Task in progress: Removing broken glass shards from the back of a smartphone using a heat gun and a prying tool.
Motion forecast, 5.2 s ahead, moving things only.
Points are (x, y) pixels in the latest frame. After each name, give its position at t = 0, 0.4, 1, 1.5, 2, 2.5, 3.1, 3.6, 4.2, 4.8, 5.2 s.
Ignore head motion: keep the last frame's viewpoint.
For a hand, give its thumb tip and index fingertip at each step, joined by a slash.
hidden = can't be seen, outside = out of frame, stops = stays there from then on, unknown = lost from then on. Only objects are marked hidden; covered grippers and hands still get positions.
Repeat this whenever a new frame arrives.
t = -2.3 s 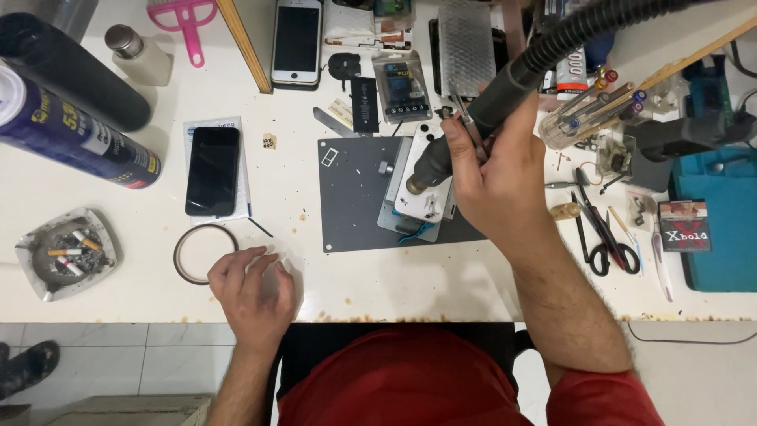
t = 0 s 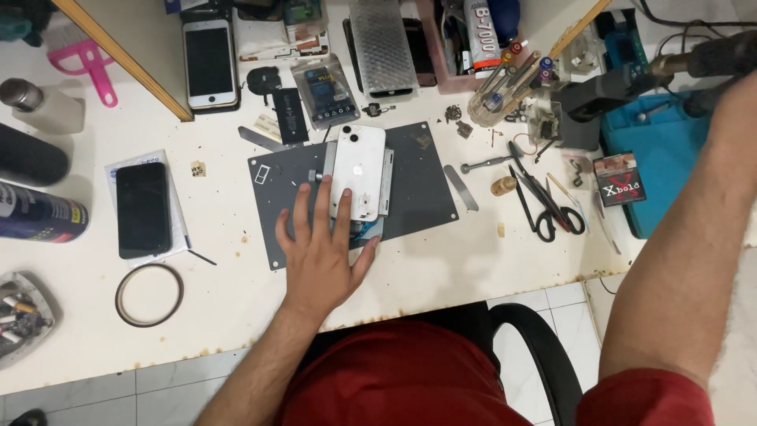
black heat gun: hidden (684, 58) (649, 71) (618, 87) stops
metal prying knife: hidden hidden hidden (409, 141) (436, 188) (453, 196) (370, 208) stops
white smartphone in a metal clamp: (358, 173) (361, 171) (362, 168) (361, 171) (368, 186) stops
left hand: (377, 240)/(349, 193) (365, 226)/(333, 189) (322, 206)/(303, 183) (322, 186)/(314, 178) (326, 152)/(321, 152) (327, 232)/(328, 251) (362, 221)/(380, 225) (364, 222)/(381, 222) stops

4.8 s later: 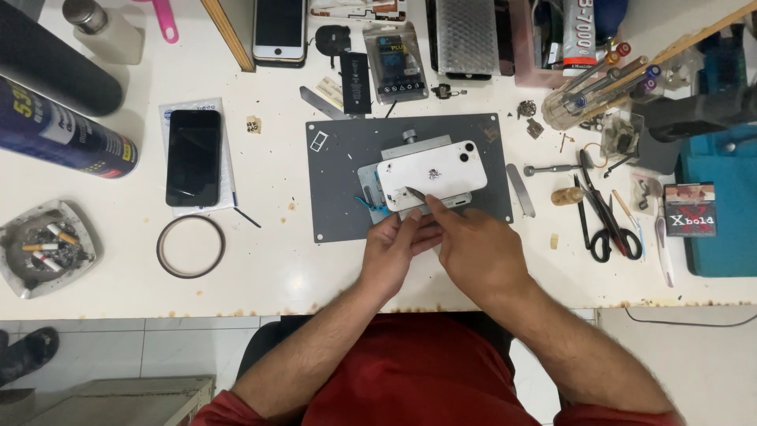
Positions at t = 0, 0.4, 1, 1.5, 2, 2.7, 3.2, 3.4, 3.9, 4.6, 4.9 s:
right hand: (450, 226)/(437, 206) (456, 220)/(438, 199) (452, 226)/(433, 204) (454, 217)/(437, 199) (453, 223)/(438, 201) (443, 217)/(430, 202) (442, 229)/(427, 203) (442, 218)/(428, 200) (441, 218)/(428, 196) (433, 227)/(423, 197) (445, 214)/(428, 193)

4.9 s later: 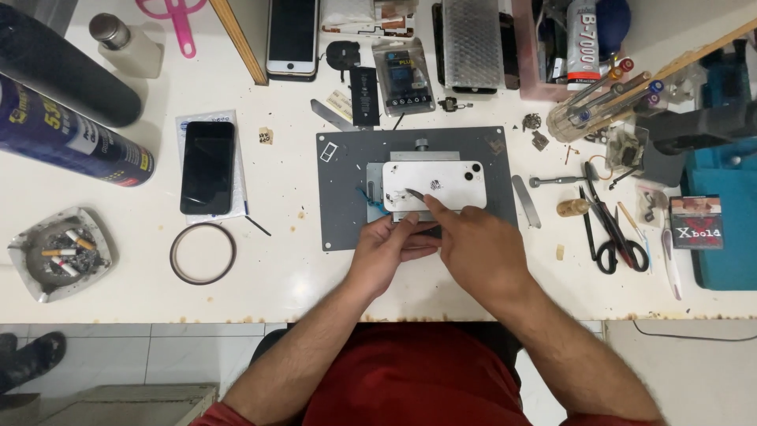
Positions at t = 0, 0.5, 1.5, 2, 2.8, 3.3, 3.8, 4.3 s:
right hand: (451, 225)/(435, 203) (442, 220)/(425, 200) (445, 217)/(428, 206) (443, 222)/(431, 204) (448, 225)/(430, 200) (446, 219)/(432, 201) (443, 212)/(428, 201) (439, 212)/(428, 198)

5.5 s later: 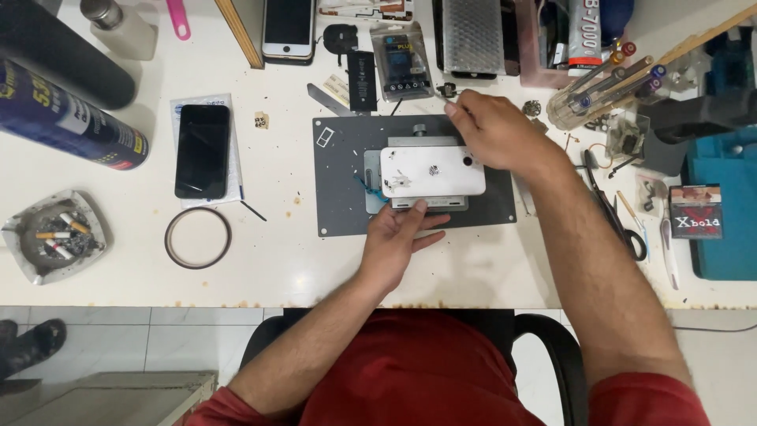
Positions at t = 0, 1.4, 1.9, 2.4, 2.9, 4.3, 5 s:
metal prying knife: (448, 101) (446, 170) stops
white smartphone in a metal clamp: (433, 172) (426, 196) stops
left hand: (422, 201)/(430, 200) (391, 185)/(392, 176) (398, 183)/(393, 164) stops
right hand: (455, 105)/(457, 125) (469, 187)/(462, 177) (471, 197)/(455, 185) (473, 192)/(461, 178) (474, 188)/(460, 182) (469, 184)/(460, 173) (470, 184)/(455, 174)

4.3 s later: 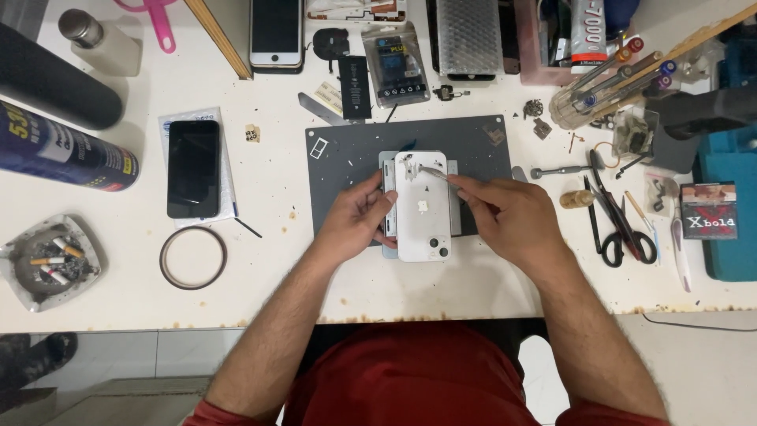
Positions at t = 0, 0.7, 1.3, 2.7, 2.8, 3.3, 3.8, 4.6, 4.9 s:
metal prying knife: (444, 176) (440, 176) (436, 176) (466, 192) (467, 193) (464, 196) (453, 195) stops
right hand: (468, 194)/(458, 182) (469, 193)/(453, 183) (463, 201)/(451, 188) (484, 214)/(477, 199) (484, 216)/(477, 202) (480, 218)/(472, 202) (472, 219)/(464, 205) stops

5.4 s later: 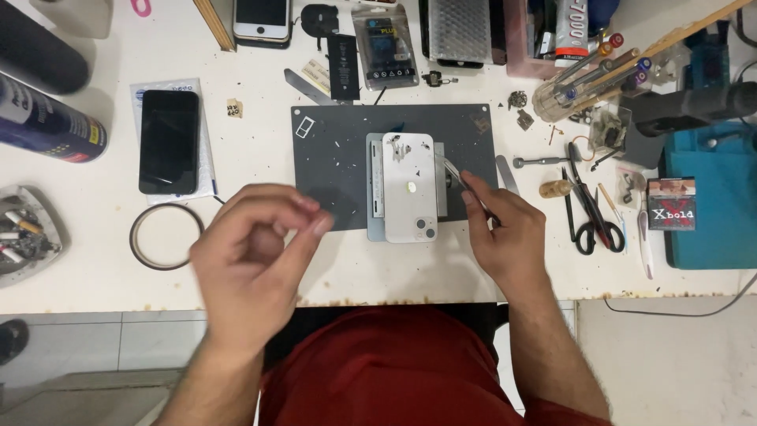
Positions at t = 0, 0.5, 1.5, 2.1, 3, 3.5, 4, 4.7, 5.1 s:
metal prying knife: (457, 175) (427, 160) (430, 163) (429, 161) (433, 163) (432, 162) (427, 160) (429, 169) (428, 162)
left hand: (325, 220)/(307, 232) (376, 184)/(366, 179) (380, 186)/(375, 171) (379, 185)/(371, 170) (381, 179)/(380, 171) (381, 183)/(376, 166) stops
right hand: (470, 197)/(466, 175) (447, 181)/(443, 169) (456, 184)/(444, 171) (457, 183)/(441, 171) (456, 183)/(447, 172) (457, 181)/(444, 170) (454, 180)/(441, 173) (455, 187)/(445, 177) (458, 182)/(441, 172)

